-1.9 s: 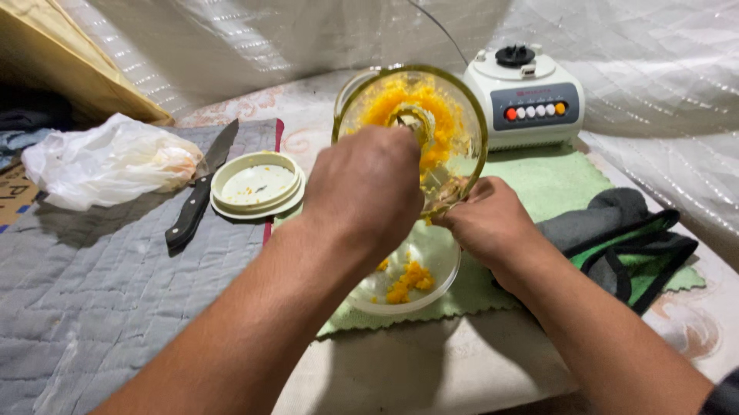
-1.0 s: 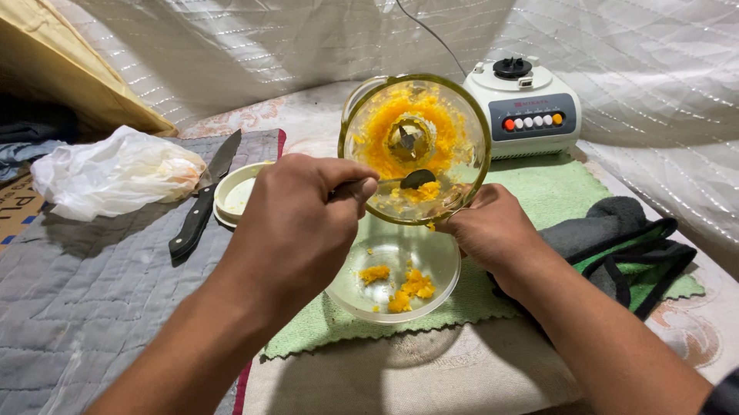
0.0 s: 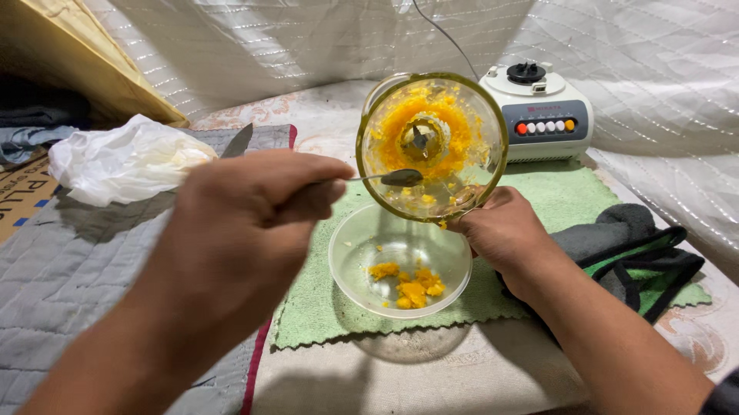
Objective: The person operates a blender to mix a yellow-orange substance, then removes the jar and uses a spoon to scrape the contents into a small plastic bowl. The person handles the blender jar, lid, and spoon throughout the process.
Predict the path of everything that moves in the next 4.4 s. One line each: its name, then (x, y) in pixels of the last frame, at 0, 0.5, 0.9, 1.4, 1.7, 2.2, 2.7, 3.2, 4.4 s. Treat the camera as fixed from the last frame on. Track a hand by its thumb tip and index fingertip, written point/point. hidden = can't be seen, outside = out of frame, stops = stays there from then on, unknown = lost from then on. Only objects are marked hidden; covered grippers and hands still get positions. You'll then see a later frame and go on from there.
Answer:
metal spoon: (367, 178) (409, 189) (350, 176) (386, 178) (387, 183) (389, 172) (369, 173) (387, 184) (367, 183)
left hand: (329, 195)/(346, 176) (381, 195)/(387, 203) (304, 184)/(317, 166) (363, 181)/(363, 200) (360, 177)/(340, 197) (383, 157)/(372, 174) (349, 136)/(333, 170) (365, 184)/(382, 185) (336, 165)/(356, 180)
right hand: (446, 220)/(464, 208) (449, 221)/(456, 212) (449, 217)/(451, 212) (448, 216)/(451, 210) (444, 217)/(448, 211) (445, 220)/(444, 214) (444, 218)/(446, 211) (446, 219)/(453, 212) (450, 220)/(469, 207)

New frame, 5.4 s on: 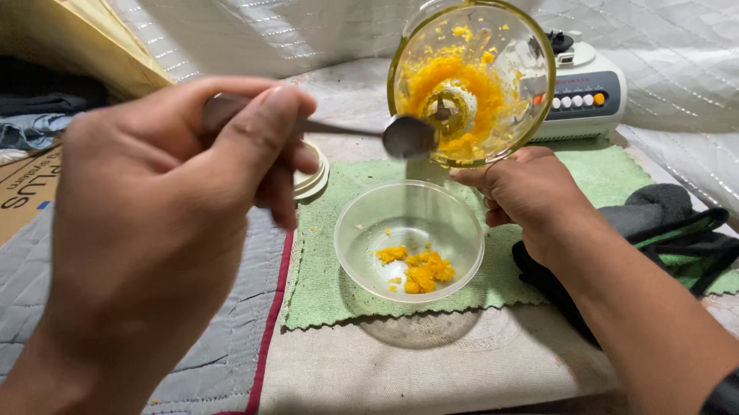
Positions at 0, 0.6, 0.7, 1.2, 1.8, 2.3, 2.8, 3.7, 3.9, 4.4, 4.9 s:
clear blender jar: (468, 84) (456, 92) (454, 95) (448, 109) (447, 121) (437, 129) stops
metal spoon: (331, 129) (390, 127) (398, 126) (426, 125) (413, 139) (423, 165) (414, 155) (403, 142) (415, 173) (413, 137) (435, 161)
left hand: (291, 99)/(319, 114) (400, 135)/(403, 148) (402, 145)/(406, 161) (411, 152)/(415, 161) (400, 180)/(405, 186) (419, 210)/(416, 216) (390, 186)/(404, 168) (405, 170)/(410, 166) (405, 185)/(401, 196) (399, 122)/(395, 148) (432, 153)/(433, 167)
right hand: (454, 174)/(471, 180) (448, 177)/(457, 180) (446, 181)/(453, 184) (446, 190)/(444, 187) (447, 198)/(442, 190) (444, 203)/(440, 197) (447, 205)/(444, 197) (446, 205)/(442, 196) (446, 204)/(441, 195) (447, 203)/(443, 198) (449, 205)/(445, 201)

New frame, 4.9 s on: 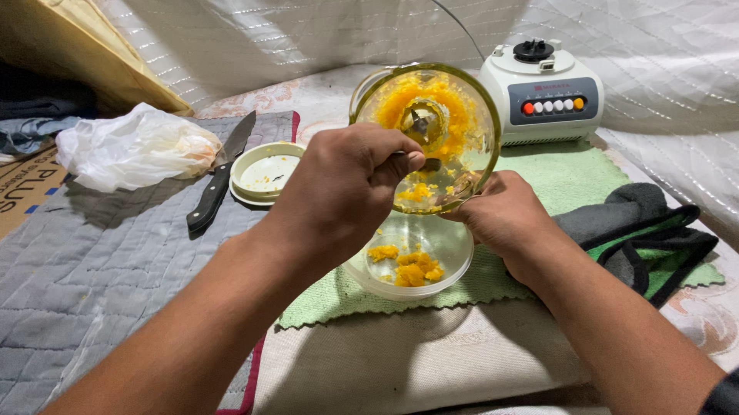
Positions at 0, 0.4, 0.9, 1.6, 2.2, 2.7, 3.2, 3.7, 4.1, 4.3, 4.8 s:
clear blender jar: (427, 135) (425, 136) (428, 137) (427, 137) (426, 138) (426, 138) (424, 138) (427, 123) (427, 121) (433, 110) (432, 106)
metal spoon: (420, 163) (378, 162) (395, 170) (360, 179) (333, 163) (340, 199) (356, 187) (322, 196) (344, 181) (314, 198) (327, 197)
left hand: (417, 155)/(419, 168) (359, 138)/(367, 165) (380, 170)/(393, 173) (325, 196)/(349, 178) (306, 160)/(326, 162) (299, 198)/(326, 197) (316, 193)/(343, 184) (258, 203)/(296, 195) (298, 182)/(328, 179) (255, 183)/(291, 188) (296, 184)/(320, 198)
right hand: (436, 206)/(433, 202) (436, 205)/(436, 205) (438, 205)/(436, 203) (436, 206)/(437, 203) (440, 207)/(440, 201) (437, 207)/(438, 204) (434, 207)/(434, 205) (443, 196)/(438, 191) (439, 194)/(439, 189) (439, 190)/(442, 188) (433, 186)/(433, 183)

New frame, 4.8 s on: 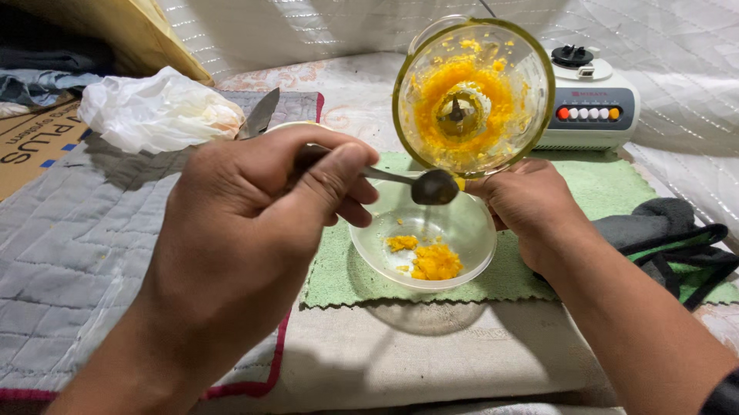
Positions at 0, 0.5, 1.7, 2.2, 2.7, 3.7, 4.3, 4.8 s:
clear blender jar: (472, 99) (479, 93) (492, 90) (499, 96) (527, 95) (519, 79) (501, 81) (477, 87)
metal spoon: (387, 175) (350, 187) (386, 234) (355, 197) (511, 91) hidden (485, 130) (472, 130)
left hand: (361, 158)/(377, 176) (297, 153)/(326, 170) (374, 255)/(386, 233) (333, 188)/(346, 191) (486, 77)/(479, 100) (494, 95)/(491, 106) (484, 107)/(471, 121) (458, 140)/(461, 142)
right hand: (464, 181)/(464, 178) (457, 177)/(460, 181) (462, 175)/(484, 182) (465, 180)/(483, 186) (477, 178)/(487, 182) (475, 160)/(495, 172) (465, 168)/(492, 180) (463, 177)/(466, 180)

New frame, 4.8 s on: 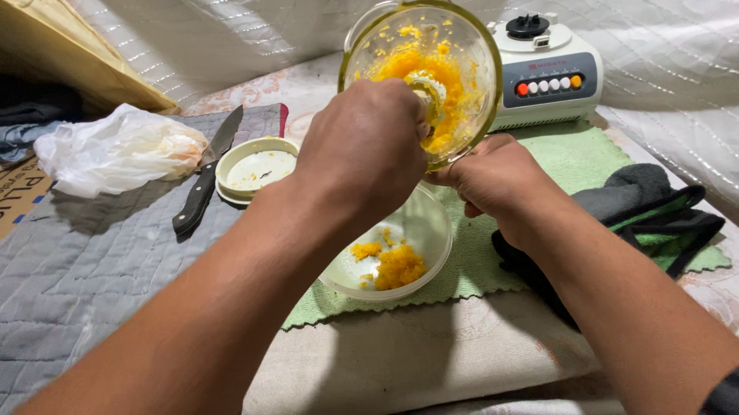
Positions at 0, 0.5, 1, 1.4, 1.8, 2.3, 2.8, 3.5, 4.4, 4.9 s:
clear blender jar: (423, 81) (419, 90) (420, 93) (419, 93) (421, 96) (410, 109) (412, 112) (415, 110) (432, 89) (437, 87)
metal spoon: (413, 129) (395, 132) (363, 160) (384, 153) (353, 176) (364, 164) (312, 203) (372, 167) (304, 220) (321, 223)
left hand: (405, 140)/(410, 140) (380, 118)/(380, 168) (316, 162)/(342, 164) (355, 160)/(378, 152) (297, 198)/(327, 184) (332, 186)/(349, 166) (251, 232)/(283, 209) (336, 189)/(359, 172) (271, 247)/(293, 233) (289, 259)/(300, 234)
right hand: (424, 173)/(428, 176) (424, 176)/(428, 178) (423, 177)/(429, 180) (425, 179)/(428, 178) (424, 179)/(425, 179) (420, 182)/(422, 187) (425, 190)/(422, 185) (429, 188)/(426, 185) (424, 175)/(432, 178) (427, 174)/(431, 175)

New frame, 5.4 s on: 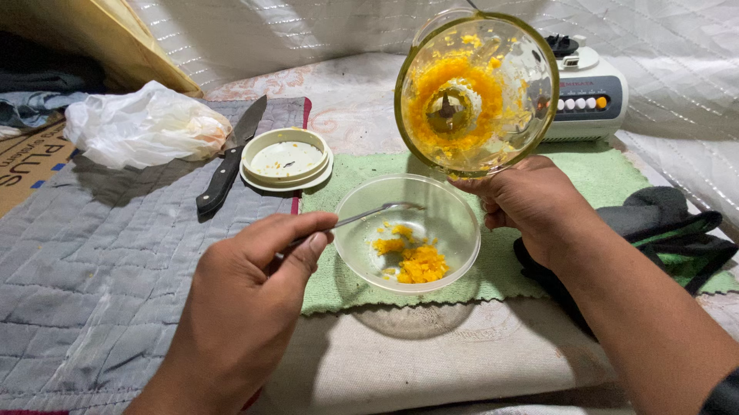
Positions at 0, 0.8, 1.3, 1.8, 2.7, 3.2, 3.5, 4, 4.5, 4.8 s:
clear blender jar: (475, 96) (467, 71) (470, 71) (448, 79) (438, 99) (435, 103) (433, 105) (423, 116) (427, 113) (429, 112)
metal spoon: (358, 217) (332, 86) (455, 89) (447, 105) (431, 136) (391, 116) (405, 142) (354, 145) (382, 111) (412, 152)
left hand: (319, 247)/(328, 228) (258, 59)/(298, 71) (430, 74)/(434, 93) (399, 132)/(416, 148) (422, 132)/(430, 134) (353, 130)/(372, 117) (383, 147)/(388, 138) (316, 122)/(335, 140) (365, 118)/(380, 104) (416, 153)/(405, 159)
right hand: (456, 177)/(471, 182) (459, 158)/(486, 161) (462, 155)/(491, 160) (457, 164)/(478, 170) (453, 174)/(462, 179) (453, 178)/(459, 182) (455, 181)/(458, 180) stops

